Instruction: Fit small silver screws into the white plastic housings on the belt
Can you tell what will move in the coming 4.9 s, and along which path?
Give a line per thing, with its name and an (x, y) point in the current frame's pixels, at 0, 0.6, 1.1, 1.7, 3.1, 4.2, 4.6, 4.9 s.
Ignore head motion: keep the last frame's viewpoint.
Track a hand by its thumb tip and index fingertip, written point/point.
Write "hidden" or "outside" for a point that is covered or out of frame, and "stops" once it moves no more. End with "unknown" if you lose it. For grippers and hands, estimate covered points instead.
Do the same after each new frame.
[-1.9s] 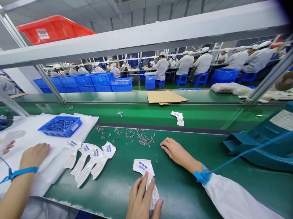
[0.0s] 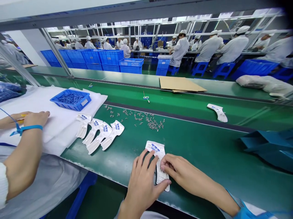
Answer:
white plastic housing: (159, 158) (161, 158) (161, 159) (165, 159) (167, 160) (196, 101) stops
white plastic housing: (114, 133) (114, 133) (114, 133) (114, 133) (114, 133) (159, 154) stops
left hand: (167, 181)/(160, 159) (165, 179)/(160, 157) (167, 179)/(160, 157) (169, 177)/(161, 158) (167, 177)/(161, 157) (161, 178)/(165, 169) (162, 177)/(167, 169) (164, 180)/(169, 168)
right hand: (162, 163)/(165, 172) (164, 153)/(163, 154) (169, 121)/(166, 121) (166, 168)/(168, 172) (163, 167)/(168, 172) (165, 122)/(163, 122) (166, 120)/(163, 121) (169, 130)/(169, 133)

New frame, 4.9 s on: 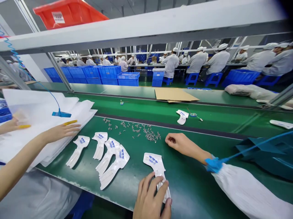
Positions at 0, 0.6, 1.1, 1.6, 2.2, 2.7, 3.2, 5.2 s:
white plastic housing: (158, 168) (159, 170) (159, 170) (161, 172) (160, 172) (158, 169) (160, 173) (171, 112)
left hand: (165, 198)/(169, 184) (169, 199)/(161, 170) (171, 199)/(162, 170) (171, 198)/(162, 169) (170, 199)/(162, 170) (164, 190)/(164, 182) (160, 187)/(164, 188) unknown
right hand: (167, 141)/(167, 145) (162, 177)/(166, 185) (164, 178)/(166, 183) (167, 143)/(162, 143) (164, 135)/(163, 136) (165, 181)/(170, 189) (164, 179)/(165, 186) (168, 116)/(167, 117)

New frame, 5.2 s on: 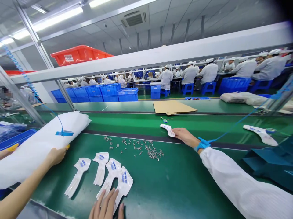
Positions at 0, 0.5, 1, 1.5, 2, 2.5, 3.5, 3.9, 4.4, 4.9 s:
white plastic housing: (168, 130) (188, 137) stops
white plastic housing: hidden hidden (162, 200) (163, 200) (166, 199) (167, 200) (168, 201) (166, 196) (166, 196) (169, 200)
right hand: (168, 130)/(168, 132) (166, 155)/(162, 154) (168, 155)/(166, 156) (173, 155)/(171, 157) (171, 204)/(173, 212) (172, 207)/(175, 216) (177, 174)/(177, 177) (168, 206)/(170, 206) (168, 205)/(169, 213) (176, 210)/outside

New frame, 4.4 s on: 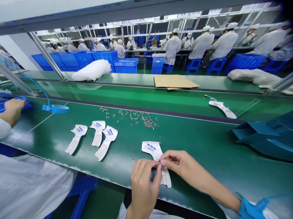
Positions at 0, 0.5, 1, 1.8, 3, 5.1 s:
white plastic housing: (157, 155) (157, 157) (157, 156) (155, 156) (156, 156) (195, 101)
white plastic housing: (108, 140) (108, 140) (108, 140) (108, 140) (108, 140) (148, 144)
left hand: (157, 166)/(160, 166) (164, 178)/(159, 158) (165, 178)/(159, 158) (165, 177)/(159, 157) (164, 177)/(159, 157) (146, 170)/(152, 159)
right hand: (158, 161)/(158, 166) (164, 164)/(166, 170) (165, 163)/(170, 171) (165, 162)/(170, 169) (163, 162)/(162, 156) (165, 122)/(161, 121)

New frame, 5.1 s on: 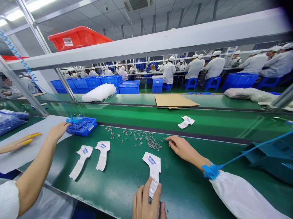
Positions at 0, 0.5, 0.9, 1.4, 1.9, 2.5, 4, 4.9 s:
white plastic housing: (154, 168) (155, 167) (154, 169) (152, 171) (150, 170) (150, 171) (150, 172) (149, 167)
left hand: (154, 200)/(160, 186) (156, 189)/(159, 188) (151, 190)/(155, 190) (157, 196)/(155, 177) (158, 197)/(156, 177) (157, 195)/(155, 178) (159, 196)/(157, 183) (157, 192)/(154, 173)
right hand: (170, 142)/(166, 141) (156, 182)/(156, 179) (153, 182)/(154, 186) (157, 178)/(158, 187) (158, 178)/(159, 181) (168, 142)/(164, 138) (158, 178)/(161, 185) (156, 178)/(157, 168)

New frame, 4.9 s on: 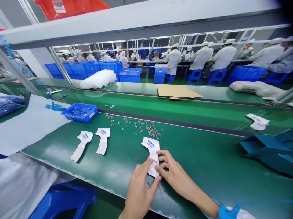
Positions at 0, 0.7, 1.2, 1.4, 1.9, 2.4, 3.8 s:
white plastic housing: (153, 152) (201, 108) stops
white plastic housing: (103, 139) (133, 149) (167, 162) (168, 158) (168, 158) (165, 160) (164, 160)
right hand: (155, 163)/(156, 154) (167, 128)/(164, 126) (168, 143)/(164, 141) (165, 166)/(160, 163) (162, 166)/(162, 171) (166, 166)/(171, 174) (170, 143)/(167, 141)

